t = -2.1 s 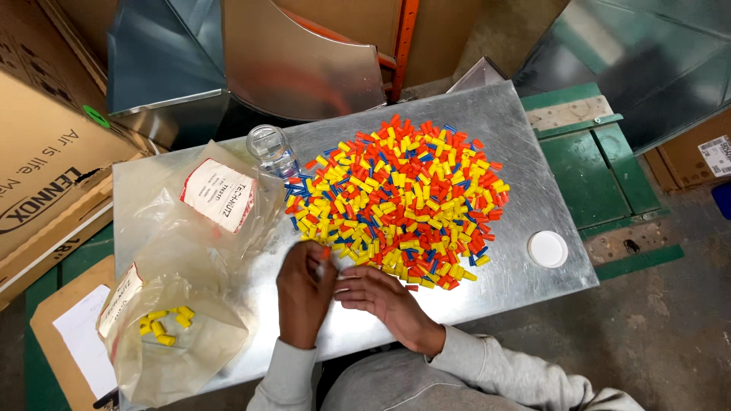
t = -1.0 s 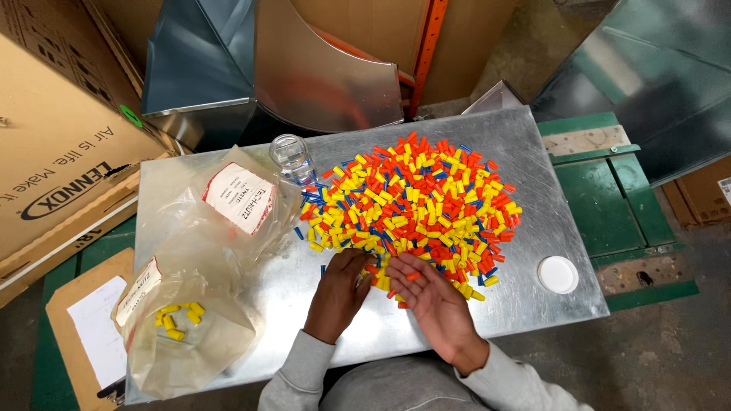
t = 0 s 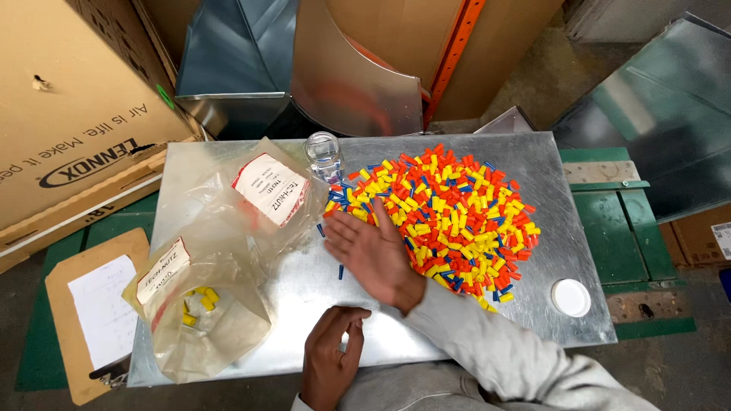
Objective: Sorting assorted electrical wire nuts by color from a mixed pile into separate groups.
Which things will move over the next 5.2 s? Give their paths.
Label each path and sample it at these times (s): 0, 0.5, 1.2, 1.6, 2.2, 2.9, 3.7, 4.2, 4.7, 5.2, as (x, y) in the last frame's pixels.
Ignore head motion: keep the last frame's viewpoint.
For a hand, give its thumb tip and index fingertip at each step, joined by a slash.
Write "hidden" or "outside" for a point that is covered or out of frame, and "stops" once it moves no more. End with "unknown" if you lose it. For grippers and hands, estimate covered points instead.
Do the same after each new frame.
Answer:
bunch of yellow wire nuts: hidden hidden (444, 347) (447, 327) (424, 334) (407, 331) (404, 312) (383, 317) (372, 315) (366, 313)
left hand: (354, 321)/(369, 316) (385, 301)/(382, 280) (400, 303)/(404, 278) (401, 304)/(410, 290) (370, 305)/(379, 299) (384, 287)/(385, 259) (366, 299)/(373, 290) (368, 317)/(370, 297) (329, 307)/(322, 272) (305, 271)/(306, 251)
right hand: (383, 202)/(329, 212) (451, 309)/(442, 305) (444, 327)/(421, 324) (452, 321)/(431, 307) (430, 320)/(407, 323) (421, 306)/(388, 311) (412, 291)/(393, 299) (396, 300)/(374, 296) (388, 294)/(367, 296) (384, 292)/(363, 292)

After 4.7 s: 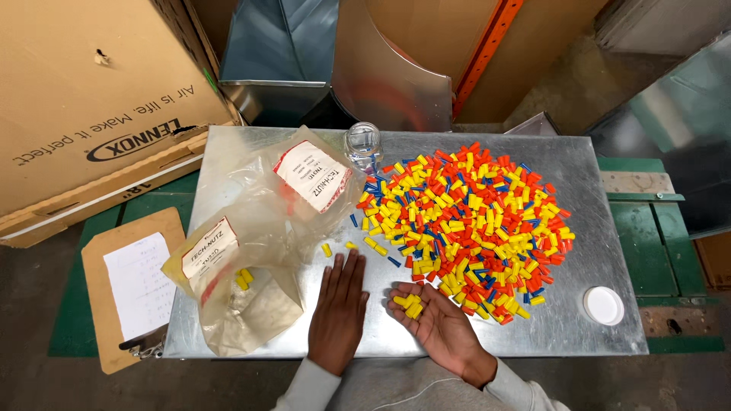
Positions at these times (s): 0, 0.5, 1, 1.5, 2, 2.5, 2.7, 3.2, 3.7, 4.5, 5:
bunch of yellow wire nuts: (409, 305) (403, 302) (388, 310) (249, 278) (249, 278) (249, 278) (249, 278) (249, 278) (249, 278) hidden hidden
bunch of orange wire nuts: hidden hidden hidden hidden hidden hidden hidden (493, 334) (474, 327) (392, 251) hidden
left hand: (367, 294)/(363, 258) (344, 257)/(346, 237) (367, 311)/(379, 287) outside (412, 355)/(428, 358) (417, 284)/(431, 278) (415, 284)/(423, 284) (455, 297)/(456, 281) (430, 292)/(438, 279) (400, 319)/(414, 318) (408, 313)/(415, 315)
right hand: (426, 285)/(403, 286) (421, 283)/(399, 282) (399, 293)/(381, 291) (296, 286)/(275, 283) (419, 325)/(405, 330) (471, 328)/(458, 329) (470, 321)/(453, 313) (500, 322)/(471, 309) (480, 319)/(455, 310) (408, 236)/(385, 236) (419, 258)/(394, 253)

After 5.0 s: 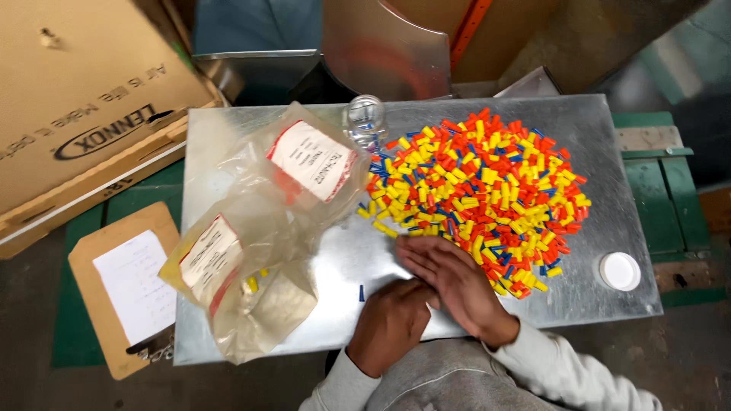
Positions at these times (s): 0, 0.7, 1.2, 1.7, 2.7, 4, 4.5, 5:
bunch of yellow wire nuts: hidden hidden (531, 302) (507, 296) (495, 303) (442, 286) (256, 291) (245, 281)
left hand: (425, 306)/(432, 308) (438, 206)/(437, 197) (485, 276)/(490, 258) (458, 276)/(468, 262) (529, 316)/(543, 294) (432, 329)/(433, 322) (430, 381)/(431, 383) (429, 323)/(427, 314)
right hand: (433, 248)/(405, 243) (502, 283)/(483, 279) (539, 284)/(514, 278) (512, 277)/(489, 285) (511, 280)/(485, 274) (452, 266)/(423, 270) (303, 265)/(271, 278) (496, 295)/(478, 292)

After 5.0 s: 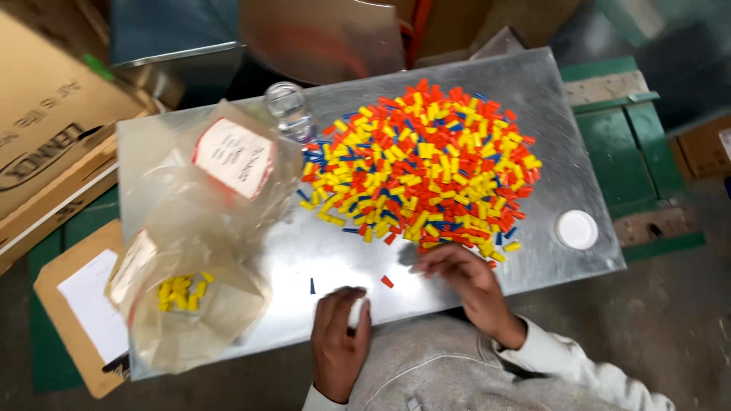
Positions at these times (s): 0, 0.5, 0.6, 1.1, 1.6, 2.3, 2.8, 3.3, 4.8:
blue wire nut: (313, 285) (313, 285) (325, 281) (470, 275) (479, 274) (466, 266) hidden hidden hidden
bunch of blue wire nuts: hidden hidden hidden hidden hidden hidden (484, 288) (481, 286) (453, 264)
left hand: (369, 309)/(369, 300) (327, 290)/(320, 270) (326, 285)/(329, 268) (450, 237)/(448, 221) (440, 227)/(442, 221) (472, 233)/(478, 226) (458, 240)/(463, 235) (465, 228)/(468, 210) (402, 206)/(408, 191)
right hand: (434, 272)/(418, 271) (442, 292)/(438, 276) (419, 291)/(413, 274) (491, 258)/(463, 249) (494, 265)/(477, 255) (495, 254)/(466, 243) (515, 270)/(490, 263) (512, 270)/(484, 259) (470, 243)/(449, 240)

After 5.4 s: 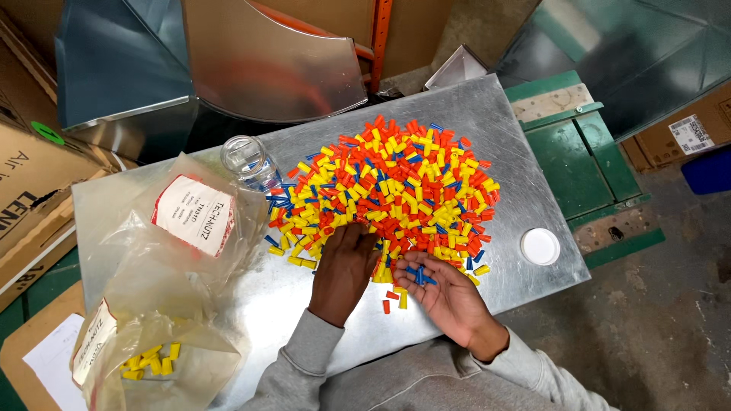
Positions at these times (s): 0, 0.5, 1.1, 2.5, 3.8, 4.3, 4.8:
bunch of blue wire nuts: (420, 275) (398, 261) (254, 121) (255, 169) stops
bunch of yellow wire nuts: hidden hidden hidden hidden (322, 333) (264, 394) (152, 364)
left hand: (378, 250)/(376, 235) (385, 258)/(385, 242) (306, 319)/(322, 299) (296, 299)/(297, 282) (289, 300)/(297, 288) outside outside
right hand: (426, 259)/(406, 256) (402, 238)/(390, 235) (235, 93)/(209, 106) (343, 305)/(330, 301) (325, 307)/(303, 315) (254, 359)/(245, 378) (243, 340)/(210, 366)

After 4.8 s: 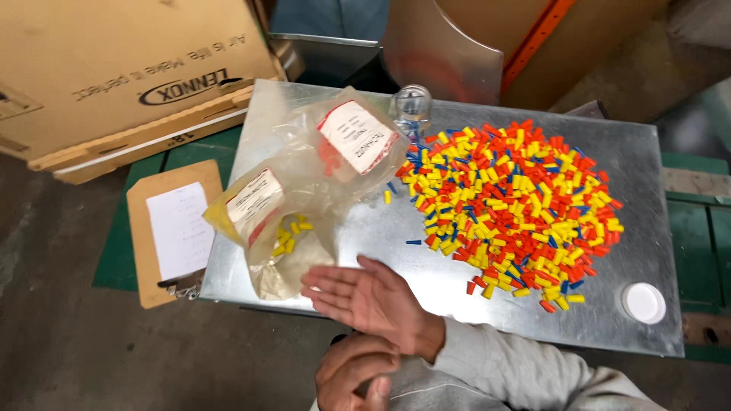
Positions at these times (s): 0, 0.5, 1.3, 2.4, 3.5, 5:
bunch of yellow wire nuts: hidden hidden (481, 283) (508, 307) (386, 317) (287, 240)
left hand: (386, 379)/(399, 365) (445, 265)/(456, 253) (476, 282)/(488, 271) (477, 257)/(493, 250) (396, 304)/(399, 304) (448, 268)/(467, 250)
right hand: (365, 255)/(322, 266) (493, 303)/(470, 301) (493, 293)/(462, 291) (518, 295)/(486, 288) (391, 292)/(363, 301) (522, 311)/(521, 291)

